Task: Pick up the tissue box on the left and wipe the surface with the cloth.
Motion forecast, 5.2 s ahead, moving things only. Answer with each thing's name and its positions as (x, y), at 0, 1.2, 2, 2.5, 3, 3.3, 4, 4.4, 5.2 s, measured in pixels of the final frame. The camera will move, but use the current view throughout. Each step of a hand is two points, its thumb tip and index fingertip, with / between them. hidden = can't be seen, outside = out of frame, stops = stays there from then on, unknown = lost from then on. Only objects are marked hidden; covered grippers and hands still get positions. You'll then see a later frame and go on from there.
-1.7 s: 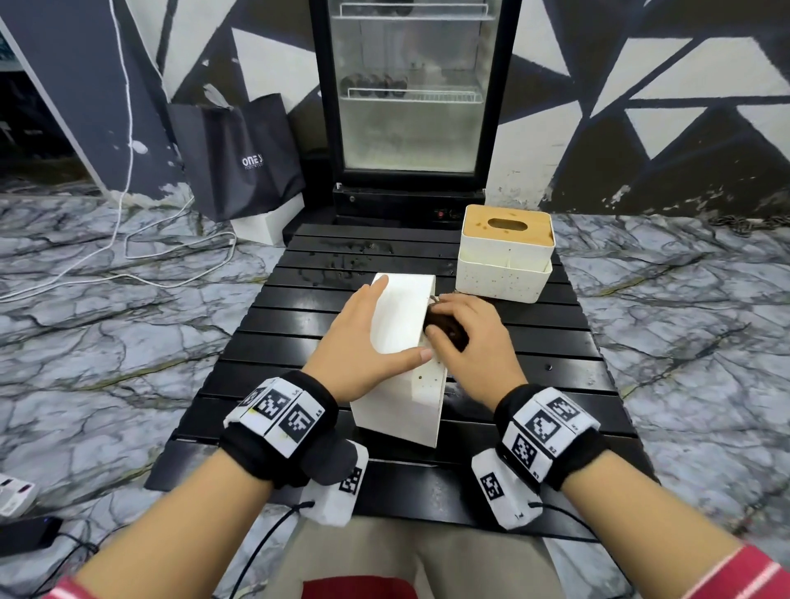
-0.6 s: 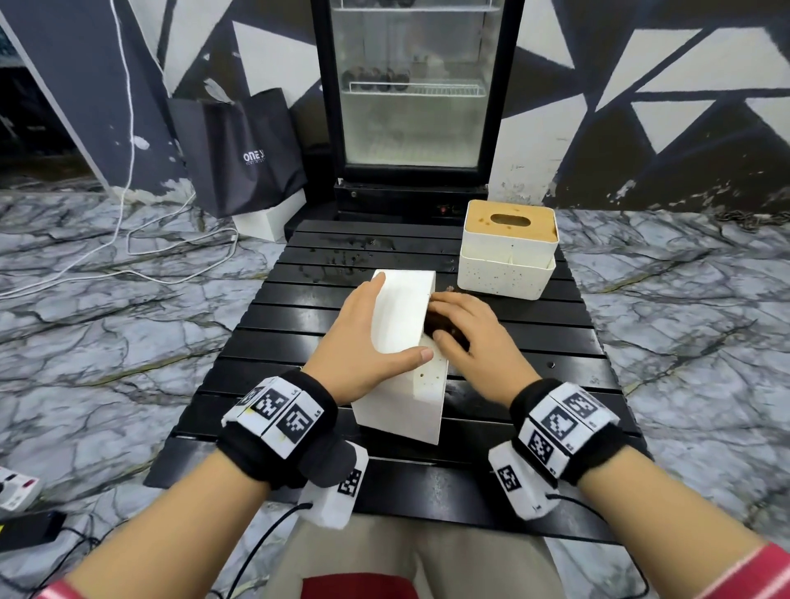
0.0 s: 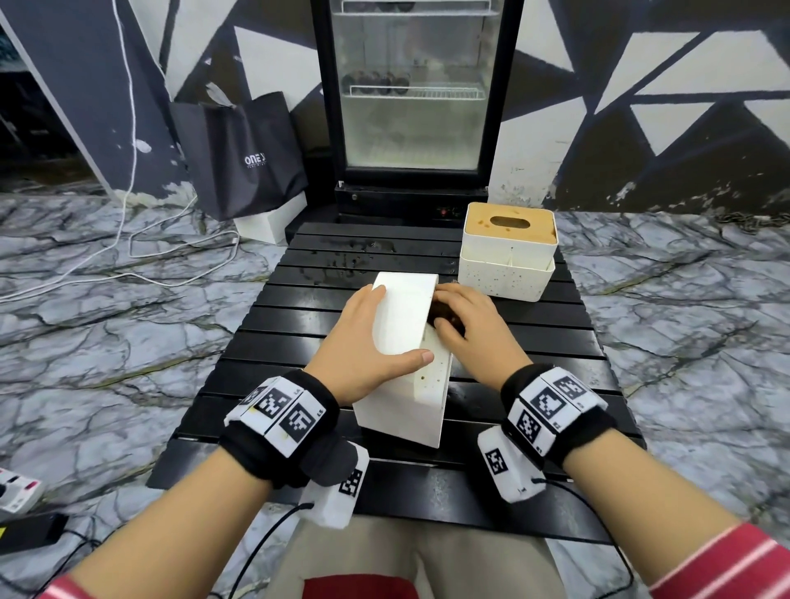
dark brown cloth: (446, 316) (469, 304) (446, 348) (448, 366) (445, 389) (439, 391) (458, 365) (453, 366) (432, 374)
left hand: (428, 352)/(383, 282) (428, 353)/(383, 283) (432, 350)/(384, 285) (420, 345)/(384, 284) (420, 352)/(382, 285) (416, 350)/(381, 285) (416, 351)/(381, 286) (420, 354)/(383, 286) (373, 294)/(389, 270)
right hand: (437, 320)/(426, 292) (472, 299)/(453, 283) (440, 359)/(435, 319) (436, 379)/(441, 345) (438, 394)/(422, 358) (430, 397)/(411, 367) (458, 369)/(437, 339) (453, 369)/(431, 341) (437, 379)/(393, 356)

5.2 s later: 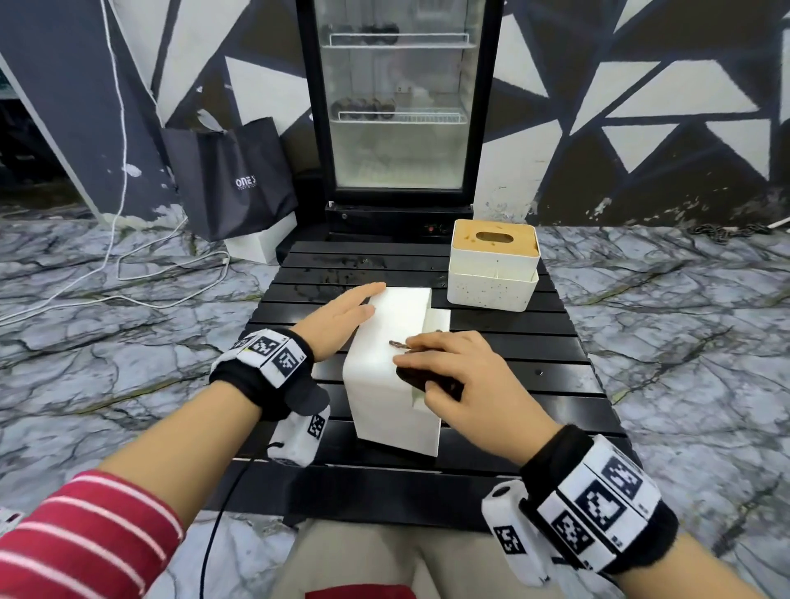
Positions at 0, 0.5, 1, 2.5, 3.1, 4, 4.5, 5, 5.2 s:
white tissue box with wooden lid: (393, 369) (401, 367) (400, 369) (418, 368) (392, 368) (413, 365) (409, 368) stops
dark brown cloth: (427, 379) (472, 348) (469, 350) (490, 299) (424, 330) (372, 345) (391, 320) (440, 330) (441, 352)
left hand: (368, 307)/(382, 284) (362, 331)/(344, 322) (364, 337)/(353, 301) (398, 334)/(401, 312) (358, 319)/(378, 300) (361, 332)/(382, 304) (367, 334)/(389, 304) (365, 333)/(383, 307) (371, 334)/(383, 307)
right hand: (432, 384)/(390, 364) (472, 354)/(438, 335) (473, 353)/(440, 333) (494, 306)/(467, 278) (420, 331)/(411, 300) (381, 354)/(369, 307) (400, 326)/(391, 285) (449, 335)/(446, 295) (446, 361)/(444, 319)

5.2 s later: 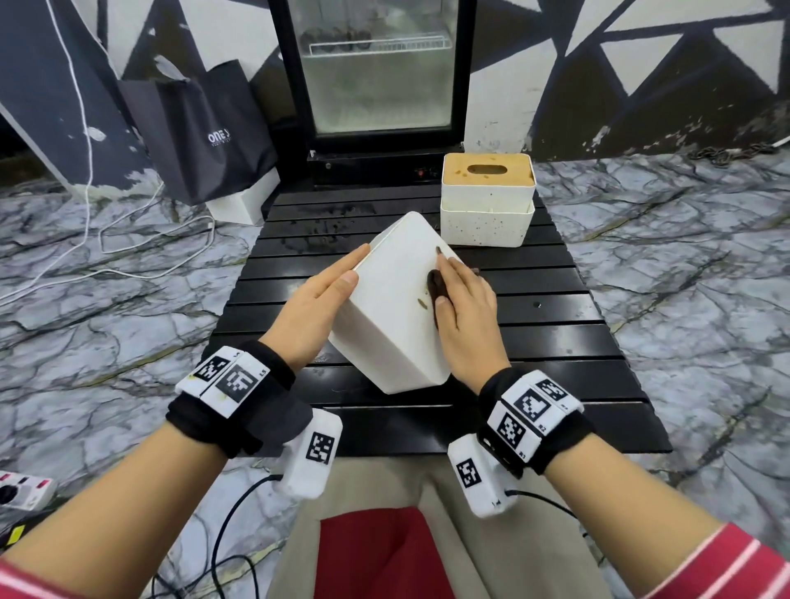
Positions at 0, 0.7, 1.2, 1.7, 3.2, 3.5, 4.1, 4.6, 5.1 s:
white tissue box with wooden lid: (399, 304) (405, 303) (406, 302) (405, 307) (417, 314) (415, 314) (412, 315) (413, 320) (377, 312)
dark brown cloth: (436, 288) (432, 314) (404, 299) (410, 256) (400, 300) (384, 302) (378, 298) (430, 252) (456, 264)
left hand: (362, 271)/(372, 242) (357, 272)/(369, 244) (359, 274)/(374, 244) (365, 277)/(380, 246) (415, 334)/(372, 263) (418, 338)/(381, 268) (413, 339)/(376, 273) (408, 340)/(372, 273) (344, 304)/(302, 241)
right hand: (442, 296)/(437, 253) (440, 323)/(433, 277) (406, 307)/(401, 256) (418, 259)/(410, 218) (410, 296)/(384, 271) (394, 301)/(367, 276) (385, 292)/(357, 277) (434, 250)/(413, 233) (459, 257)/(431, 240)

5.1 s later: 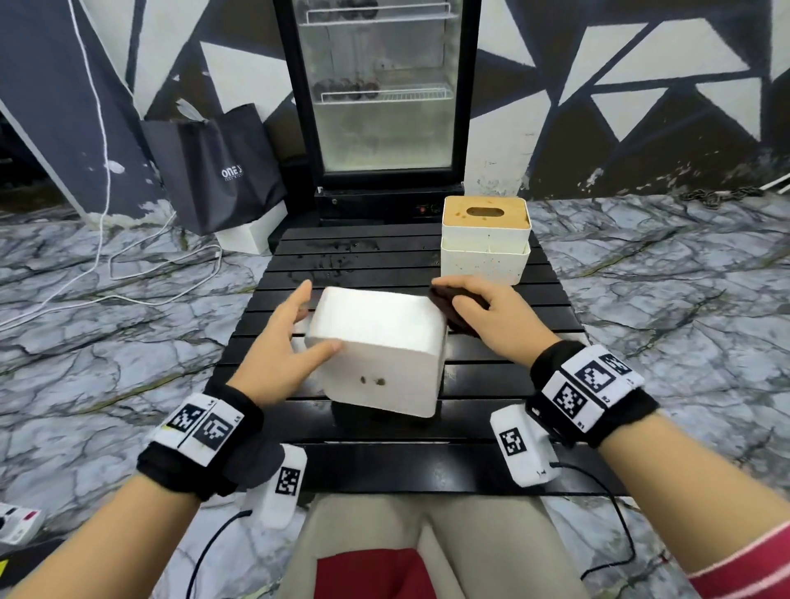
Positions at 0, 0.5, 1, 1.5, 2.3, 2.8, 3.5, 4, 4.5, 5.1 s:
white tissue box with wooden lid: (379, 350) (377, 358) (379, 353) (378, 354) (376, 354) (367, 351) (371, 360) (359, 379) (360, 385) (377, 383)
dark brown cloth: (454, 306) (430, 362) (429, 364) (453, 345) (467, 389) (497, 387) stops
left hand: (348, 342)/(310, 280) (341, 314)/(295, 270) (399, 348)/(342, 274) (395, 348)/(342, 279) (395, 348)/(340, 279) (339, 298)/(340, 273) (331, 320)/(322, 293) (312, 417)/(305, 311) (330, 421)/(307, 343) (350, 431)/(322, 372)
right hand: (457, 298)/(431, 282) (433, 356)/(402, 336) (428, 361)/(407, 343) (456, 346)/(438, 333) (465, 394)/(452, 371) (360, 365)/(345, 339) (390, 352)/(403, 292) (393, 421)/(418, 312) (393, 437)/(409, 339) (402, 433)/(419, 370)

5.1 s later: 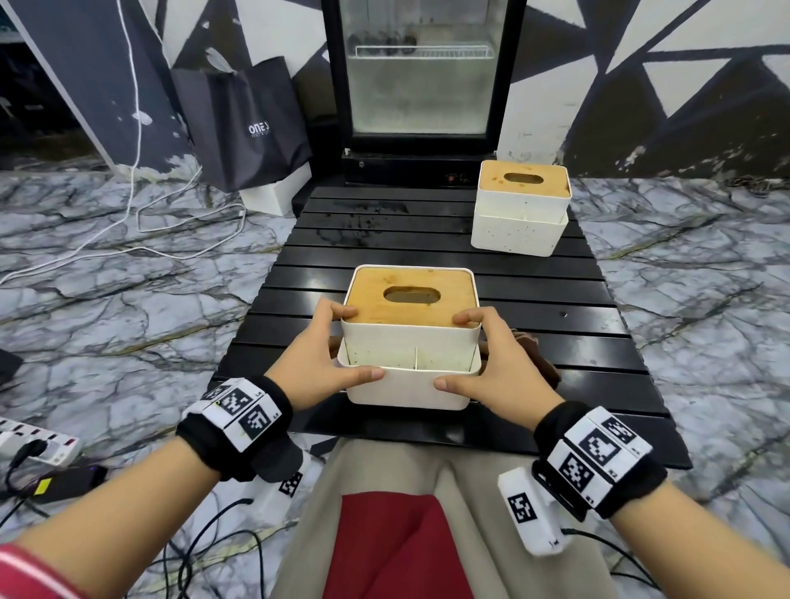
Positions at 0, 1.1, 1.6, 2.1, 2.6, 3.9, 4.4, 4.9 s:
white tissue box with wooden lid: (411, 335) (411, 340) (412, 341) (411, 339) (411, 337) (406, 330) (401, 315) (408, 323)
dark brown cloth: (537, 356) (499, 346) (495, 357) (515, 303) (459, 302) (464, 295) (450, 295) (432, 331)
left hand: (383, 377)/(357, 321) (388, 325)/(359, 279) (392, 329)/(365, 284) (392, 323)/(362, 278) (412, 339)/(364, 270) (394, 324)/(357, 261) (384, 288)/(359, 267) (400, 296)/(388, 275)
right hand: (432, 385)/(454, 326) (488, 363)/(482, 325) (495, 373)/(475, 344) (500, 308)/(491, 278) (451, 314)/(437, 293) (463, 301)/(442, 287) (444, 303)/(424, 286) (433, 336)/(412, 322)

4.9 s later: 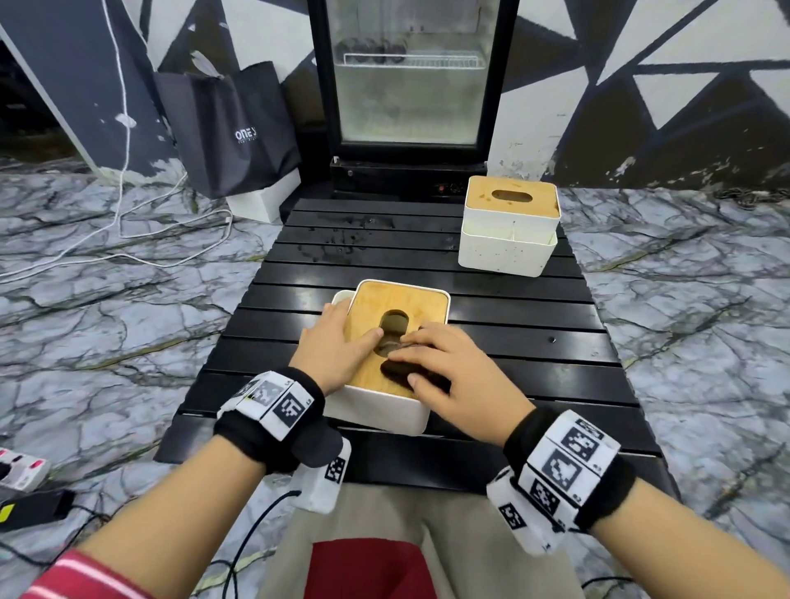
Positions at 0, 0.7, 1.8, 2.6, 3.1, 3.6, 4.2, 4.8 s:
white tissue box with wooden lid: (388, 354) (386, 356) (387, 347) (400, 342) (397, 343) (398, 345) (397, 346) (398, 355)
dark brown cloth: (409, 372) (409, 378) (438, 327) (434, 352) (438, 330) (439, 327) (446, 322) (441, 359)
left hand: (378, 326)/(367, 302) (383, 324)/(372, 305) (401, 397)/(382, 306) (376, 305)/(351, 268) (375, 305)/(354, 268) (376, 306)/(356, 268) (380, 310)/(359, 272) (392, 372)/(381, 298)
right hand: (410, 376)/(390, 357) (411, 379)/(388, 358) (433, 326)/(417, 307) (432, 353)/(416, 337) (433, 334)/(417, 316) (436, 331)/(419, 313) (442, 324)/(424, 305) (435, 361)/(417, 337)

